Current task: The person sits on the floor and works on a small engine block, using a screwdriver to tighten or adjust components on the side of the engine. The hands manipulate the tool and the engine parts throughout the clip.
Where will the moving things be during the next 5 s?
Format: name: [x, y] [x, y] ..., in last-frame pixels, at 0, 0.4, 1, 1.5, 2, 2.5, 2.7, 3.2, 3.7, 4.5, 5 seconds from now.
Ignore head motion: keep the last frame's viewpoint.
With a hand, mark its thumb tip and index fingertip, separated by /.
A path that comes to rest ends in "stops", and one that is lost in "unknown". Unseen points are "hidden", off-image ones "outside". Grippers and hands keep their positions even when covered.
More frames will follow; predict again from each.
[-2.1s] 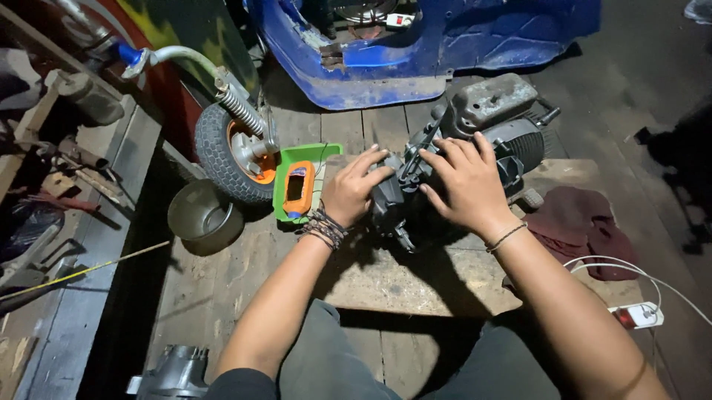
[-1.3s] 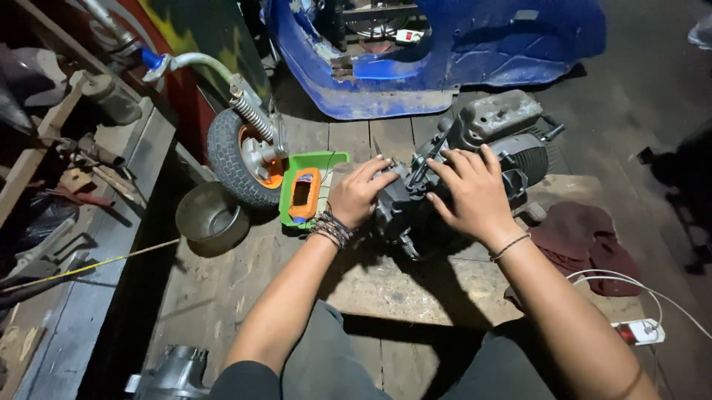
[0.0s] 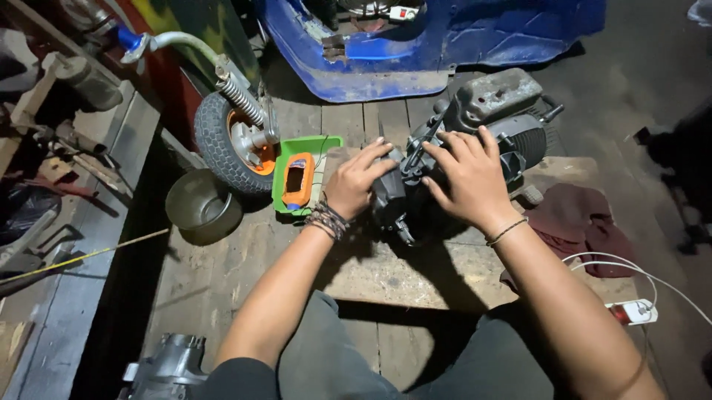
black plastic engine cover: [387, 186] [389, 186] [387, 185] [391, 188] [395, 188] [348, 160] [356, 147] [375, 161] [373, 163] [439, 175] [433, 181]
left hand: [396, 184]/[393, 160] [397, 184]/[395, 162] [395, 175]/[393, 158] [400, 175]/[401, 165] [407, 184]/[411, 183] [355, 160]/[364, 149] [361, 155]/[366, 149] [387, 165]/[376, 164] [395, 181]/[390, 175] [397, 176]/[402, 164] [404, 174]/[407, 161]
right hand: [427, 181]/[426, 144] [428, 182]/[427, 145] [427, 180]/[426, 144] [427, 182]/[427, 146] [427, 181]/[428, 146] [428, 183]/[430, 147] [427, 180]/[429, 140] [392, 205]/[397, 170] [410, 190]/[417, 173] [492, 208]/[481, 192] [472, 224]/[458, 196]

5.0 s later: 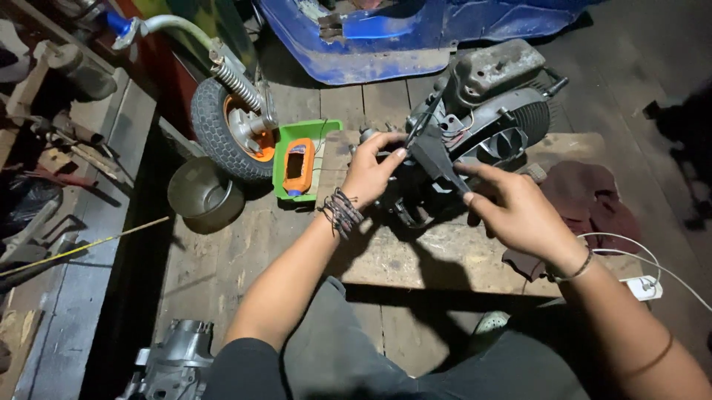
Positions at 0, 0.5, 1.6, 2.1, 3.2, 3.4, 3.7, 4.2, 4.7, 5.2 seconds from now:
black plastic engine cover: [434, 158] [427, 157] [423, 156] stops
right hand: [474, 201]/[460, 172] [456, 202]/[449, 170] [449, 206]/[441, 169] [440, 204]/[435, 165] [451, 203]/[445, 167] [458, 205]/[448, 167] [457, 205]/[445, 168] [443, 207]/[437, 166] stops

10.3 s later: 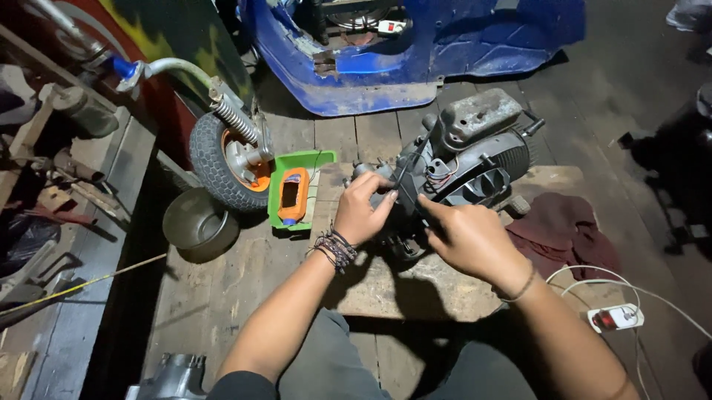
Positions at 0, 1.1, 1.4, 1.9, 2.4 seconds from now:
right hand: [435, 237]/[427, 201] [441, 239]/[430, 204] [440, 240]/[430, 205] [449, 254]/[435, 215] [438, 247]/[425, 207]

